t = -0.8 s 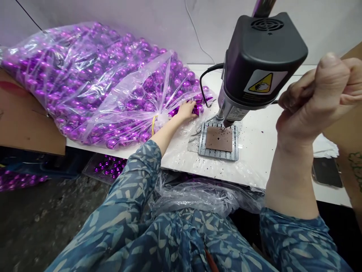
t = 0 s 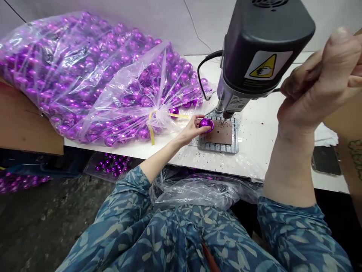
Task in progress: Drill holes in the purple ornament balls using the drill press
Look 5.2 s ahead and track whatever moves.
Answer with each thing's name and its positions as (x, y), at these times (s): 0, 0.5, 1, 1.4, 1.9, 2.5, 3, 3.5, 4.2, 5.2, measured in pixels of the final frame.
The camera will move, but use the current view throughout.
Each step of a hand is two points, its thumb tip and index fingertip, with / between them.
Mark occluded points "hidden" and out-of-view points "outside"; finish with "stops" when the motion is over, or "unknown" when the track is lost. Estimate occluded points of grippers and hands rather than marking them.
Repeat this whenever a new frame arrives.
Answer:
shiny purple ornament ball: (206, 125) (213, 126) (218, 126) (217, 127) (218, 128) (220, 129) (221, 128) (221, 129) (218, 131) hidden
drill press feed lever: (278, 90) (279, 92) (279, 92) (278, 93) (279, 93) (275, 95) (270, 99) (268, 101) (278, 92) (279, 88)
left hand: (210, 126)/(206, 118) (217, 124)/(213, 120) (222, 130)/(218, 121) (219, 129)/(216, 122) (223, 133)/(219, 124) (225, 135)/(218, 125) (225, 134)/(219, 125) (225, 134)/(219, 125) (225, 136)/(217, 128) (190, 105)/(192, 98)
right hand: (347, 32)/(319, 80) (349, 33)/(318, 76) (350, 33)/(320, 76) (353, 37)/(322, 74) (353, 37)/(320, 76) (333, 65)/(302, 101) (308, 96)/(301, 118) (287, 111)/(291, 125) (345, 38)/(318, 79) (336, 24)/(317, 74)

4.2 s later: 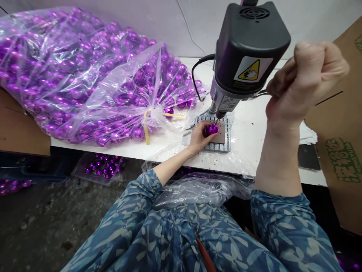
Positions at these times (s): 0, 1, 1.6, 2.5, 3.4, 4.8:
shiny purple ornament ball: hidden (183, 98) (200, 121) (214, 128) stops
drill press feed lever: (264, 92) (265, 89) (264, 91) (264, 92) (260, 97) (255, 102)
left hand: (218, 135)/(211, 127) (185, 105)/(187, 98) (200, 118)/(198, 115) (215, 133)/(212, 122) stops
right hand: (313, 47)/(297, 81) (310, 35)/(296, 78) (332, 36)/(300, 80) (322, 34)/(296, 77) (303, 75)/(282, 107) (270, 111)/(268, 125)

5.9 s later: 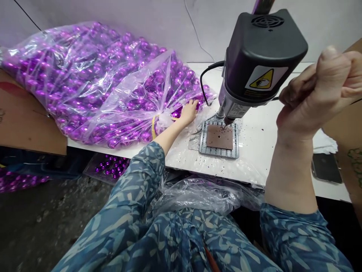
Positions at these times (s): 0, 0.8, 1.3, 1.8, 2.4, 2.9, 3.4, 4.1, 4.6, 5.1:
shiny purple ornament ball: (196, 105) (205, 127) (217, 129) (223, 134) (223, 134) (223, 134) (220, 139) (214, 146) hidden hidden
drill press feed lever: (277, 98) (275, 101) (277, 102) (277, 102) (274, 103) (269, 107) (267, 109) (275, 101) (276, 100) (278, 98)
left hand: (195, 112)/(200, 104) (201, 123)/(205, 122) (217, 129)/(215, 124) (223, 141)/(220, 129) stops
right hand: (337, 40)/(315, 92) (345, 53)/(314, 89) (351, 59)/(319, 87) (354, 61)/(320, 89) (326, 73)/(303, 108) (301, 105)/(299, 127) (284, 120)/(286, 133) (337, 61)/(323, 94) (331, 58)/(307, 94) (336, 57)/(310, 100)

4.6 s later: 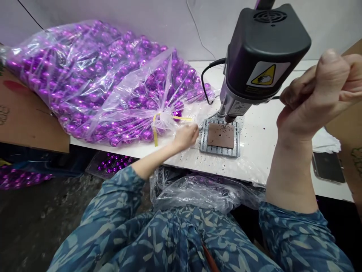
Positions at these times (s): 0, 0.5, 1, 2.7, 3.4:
shiny purple ornament ball: hidden (191, 94) (198, 124) (220, 130) (222, 132)
left hand: (197, 132)/(198, 133) (193, 100)/(196, 95) (194, 116)/(197, 118) (220, 136)/(219, 124) (225, 141)/(222, 127)
right hand: (335, 52)/(310, 91) (341, 52)/(313, 97) (342, 52)/(309, 91) (338, 56)/(311, 92) (334, 68)/(307, 102)

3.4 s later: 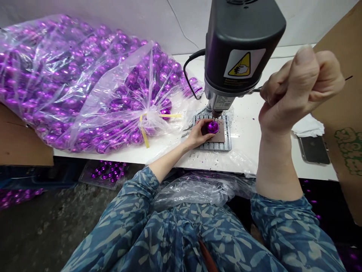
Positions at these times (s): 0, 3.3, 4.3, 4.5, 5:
shiny purple ornament ball: hidden (188, 114) (208, 123) (211, 125) (213, 127)
drill press feed lever: (257, 90) (261, 83) (261, 87) stops
left hand: (216, 135)/(212, 121) (185, 109)/(188, 107) (211, 127)/(209, 115) (214, 132)/(212, 119) (217, 134)/(213, 120)
right hand: (310, 50)/(289, 89) (323, 5)/(298, 64) (343, 17)/(298, 65) (346, 16)/(300, 66) (333, 29)/(297, 74)

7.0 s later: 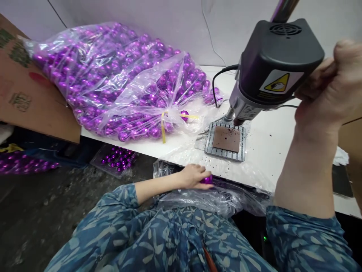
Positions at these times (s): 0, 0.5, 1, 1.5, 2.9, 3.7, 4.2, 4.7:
shiny purple ornament ball: (184, 116) (183, 112) (200, 112) (220, 127) (212, 126) (227, 133) (230, 136) (230, 136)
drill press feed lever: (294, 96) (294, 97) (294, 97) (291, 100) (288, 102) (291, 102) (290, 103) (281, 111)
left hand: (213, 189)/(209, 175) (187, 117)/(190, 115) (199, 109)/(202, 106) (219, 128)/(217, 122) (212, 126)/(204, 124) (226, 139)/(224, 128) (230, 144)/(227, 131) (231, 144)/(227, 131)

